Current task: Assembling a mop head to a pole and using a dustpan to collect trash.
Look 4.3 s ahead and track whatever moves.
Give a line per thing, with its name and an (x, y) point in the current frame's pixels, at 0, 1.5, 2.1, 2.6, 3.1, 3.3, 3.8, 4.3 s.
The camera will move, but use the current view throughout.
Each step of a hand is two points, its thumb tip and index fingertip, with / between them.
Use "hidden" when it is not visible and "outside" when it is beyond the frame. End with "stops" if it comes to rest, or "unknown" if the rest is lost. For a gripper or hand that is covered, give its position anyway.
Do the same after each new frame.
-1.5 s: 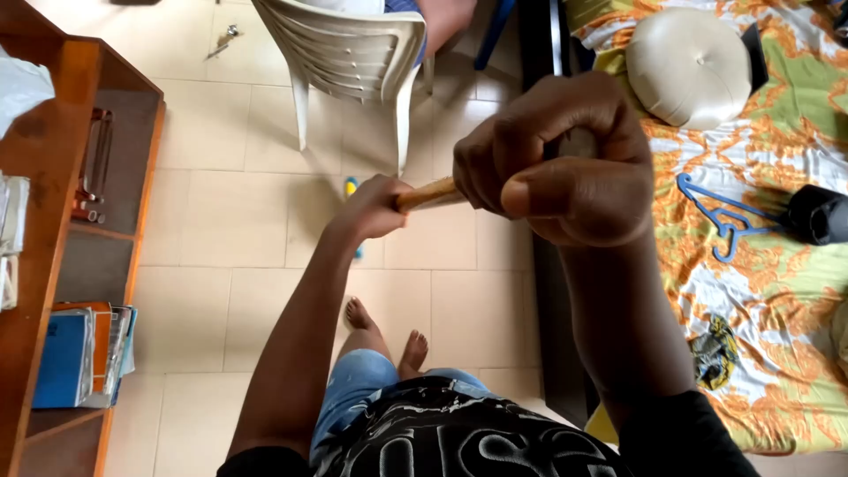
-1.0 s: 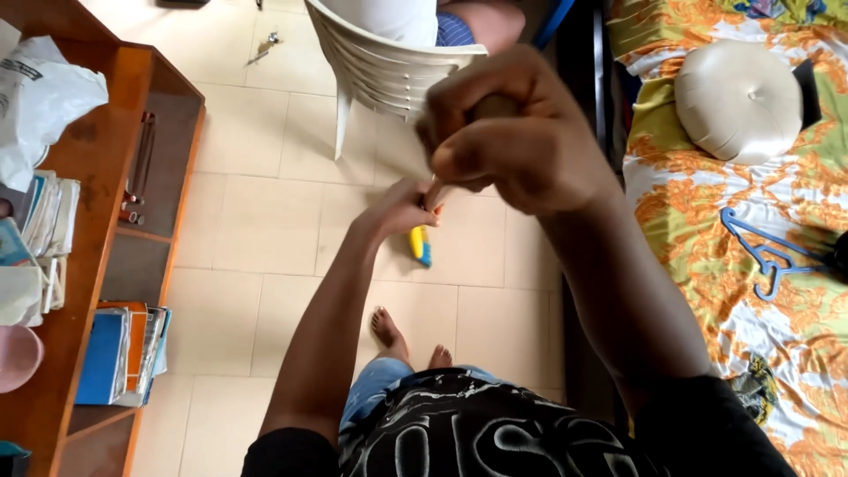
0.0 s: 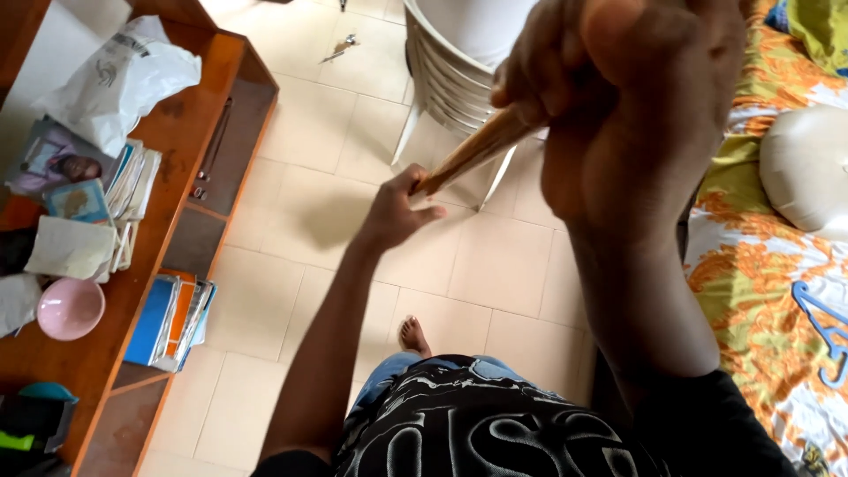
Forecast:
broom with wooden handle and yellow-blue head: (435, 182) (312, 196) (355, 216) (357, 176) (377, 162) (373, 164) (340, 226) (295, 197)
left hand: (445, 209)/(427, 190) (363, 179)/(340, 185) (385, 237)/(373, 233) (369, 175)/(353, 170) (334, 137)/(345, 143) (376, 192)/(367, 187) (362, 253)/(354, 246) (328, 210)/(322, 210)
right hand: (614, 30)/(595, 94) (260, 247)/(283, 230) (308, 6)/(297, 47) (327, 151)/(343, 150) (397, 178)/(399, 154) (390, 33)/(387, 26) (277, 114)/(292, 102) (225, 141)/(220, 119)

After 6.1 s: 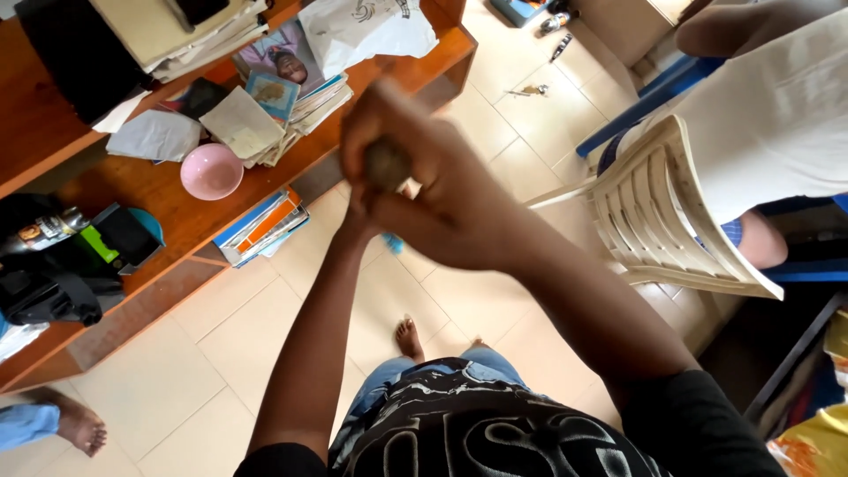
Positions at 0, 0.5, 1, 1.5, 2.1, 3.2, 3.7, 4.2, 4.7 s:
broom with wooden handle and yellow-blue head: (382, 186) (434, 198) (535, 174) (592, 131) (663, 69) (599, 36) outside outside outside
left hand: (390, 187)/(387, 160) (451, 207)/(442, 186) (505, 201)/(502, 192) (546, 165)/(544, 160) (605, 114)/(603, 107) (576, 83)/(569, 81) (605, 55)/(605, 38) (578, 64)/(588, 48) (575, 28)/(572, 31)
right hand: (374, 194)/(363, 165) (390, 283)/(377, 263) (673, 109)/(683, 162) (724, 35)/(728, 69) (819, 3)/(841, 15) outside outside outside outside

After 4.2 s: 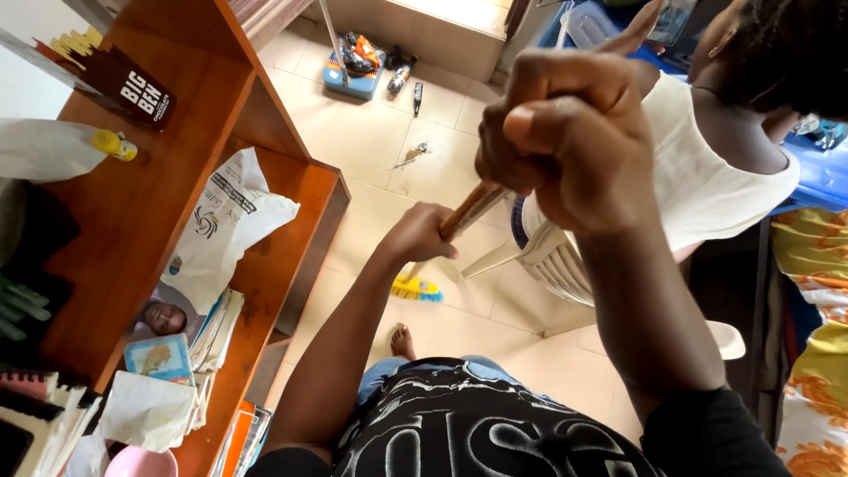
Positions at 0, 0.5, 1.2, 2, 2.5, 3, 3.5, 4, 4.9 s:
broom with wooden handle and yellow-blue head: (457, 223) (421, 187) (414, 177) (396, 170) (400, 125) (476, 53) (502, 73) (485, 69) (496, 12)
left hand: (455, 258)/(455, 234) (430, 196)/(429, 197) (415, 202)/(415, 192) (392, 196)/(399, 195) (414, 138)/(403, 124) (460, 113)/(457, 102) (484, 133)/(488, 130) (473, 101)/(472, 100) (476, 94)/(489, 85)
right hand: (528, 116)/(552, 148) (424, 199)/(461, 204) (409, 120)/(439, 132) (428, 21)/(439, 23) (392, 63)/(404, 51) outside outside outside/(563, 19) outside

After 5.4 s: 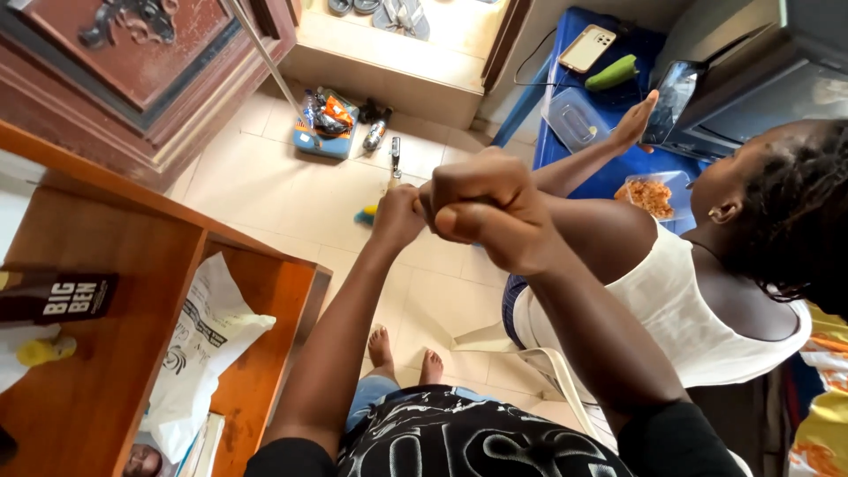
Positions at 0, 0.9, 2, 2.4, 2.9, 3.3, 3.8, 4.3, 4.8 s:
broom with wooden handle and yellow-blue head: (420, 204) (391, 184) (297, 173) (298, 92) (250, 96) (275, 78) (260, 63) (339, 38) (296, 28)
left hand: (427, 205)/(424, 206) (397, 212)/(404, 207) (359, 174)/(355, 172) (356, 145)/(336, 131) (302, 154)/(288, 149) (321, 136)/(307, 136) (279, 105)/(290, 86) (364, 97)/(352, 91) (322, 107)/(316, 90)
right hand: (446, 215)/(479, 224) (414, 77)/(430, 124) (210, 170)/(256, 179) outside outside outside outside outside outside

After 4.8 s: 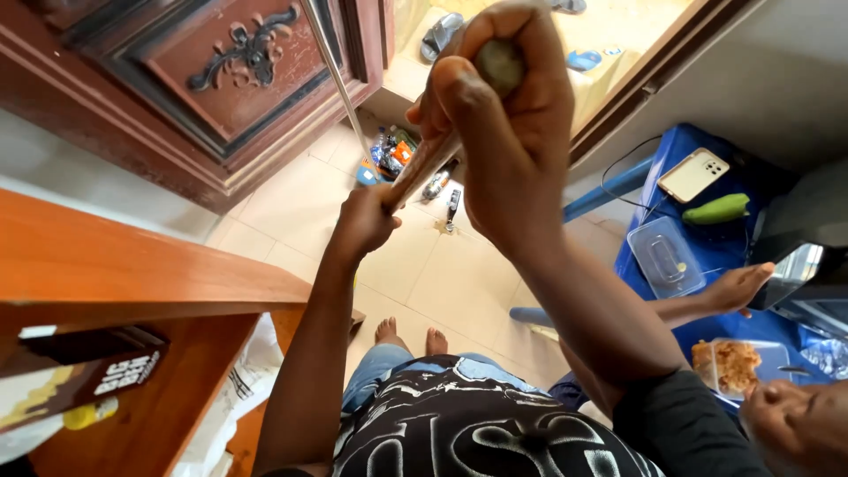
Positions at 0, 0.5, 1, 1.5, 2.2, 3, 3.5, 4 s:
broom with wooden handle and yellow-blue head: (400, 193) (397, 179) (386, 161) (431, 217) (471, 206) (552, 201) (593, 204) (639, 218)
left hand: (400, 222)/(398, 204) (402, 204)/(411, 196) (446, 194)/(439, 170) (453, 252)/(451, 236) (494, 216)/(498, 198) (516, 226)/(533, 216) (570, 238)/(562, 220) (581, 242)/(601, 244)
right hand: (451, 70)/(460, 77) (385, 82)/(397, 79) (332, 151)/(333, 134) (392, 113)/(431, 167) (473, 208)/(505, 222) (653, 131)/(666, 149) (713, 103)/(801, 87) outside

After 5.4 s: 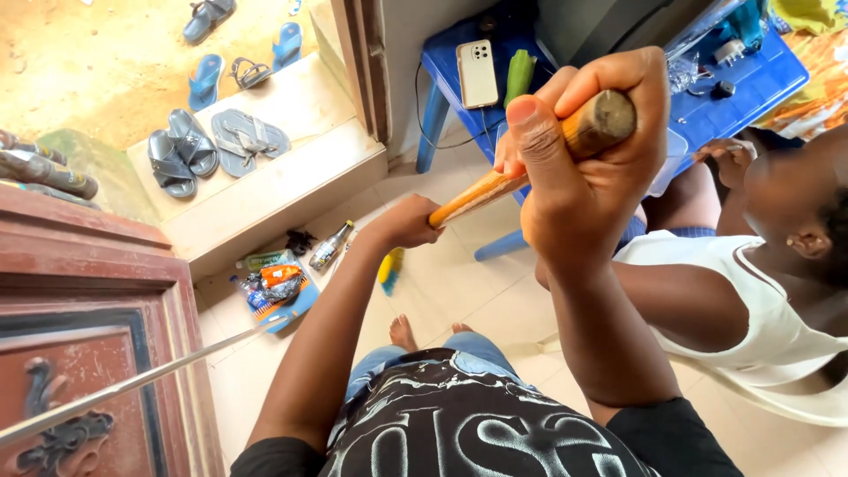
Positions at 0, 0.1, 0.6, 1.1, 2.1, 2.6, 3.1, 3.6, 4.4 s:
broom with wooden handle and yellow-blue head: (448, 212) (438, 213) (448, 207) (434, 174) (388, 189) (393, 197) (404, 202) (356, 228) (392, 232)
left hand: (436, 233)/(436, 229) (427, 233)/(427, 229) (454, 236)/(453, 216) (454, 160)/(456, 153) (394, 165)/(396, 170) (408, 195)/(395, 188) (412, 200)/(403, 188) (374, 211)/(372, 203) (406, 240)/(411, 238)
right hand: (519, 101)/(570, 114) (518, 95)/(575, 108) (470, 160)/(530, 157) (404, 172)/(429, 165) (346, 205)/(370, 191) (339, 238)/(369, 216) (316, 270)/(368, 244) (297, 301)/(323, 270) (314, 200)/(345, 202)

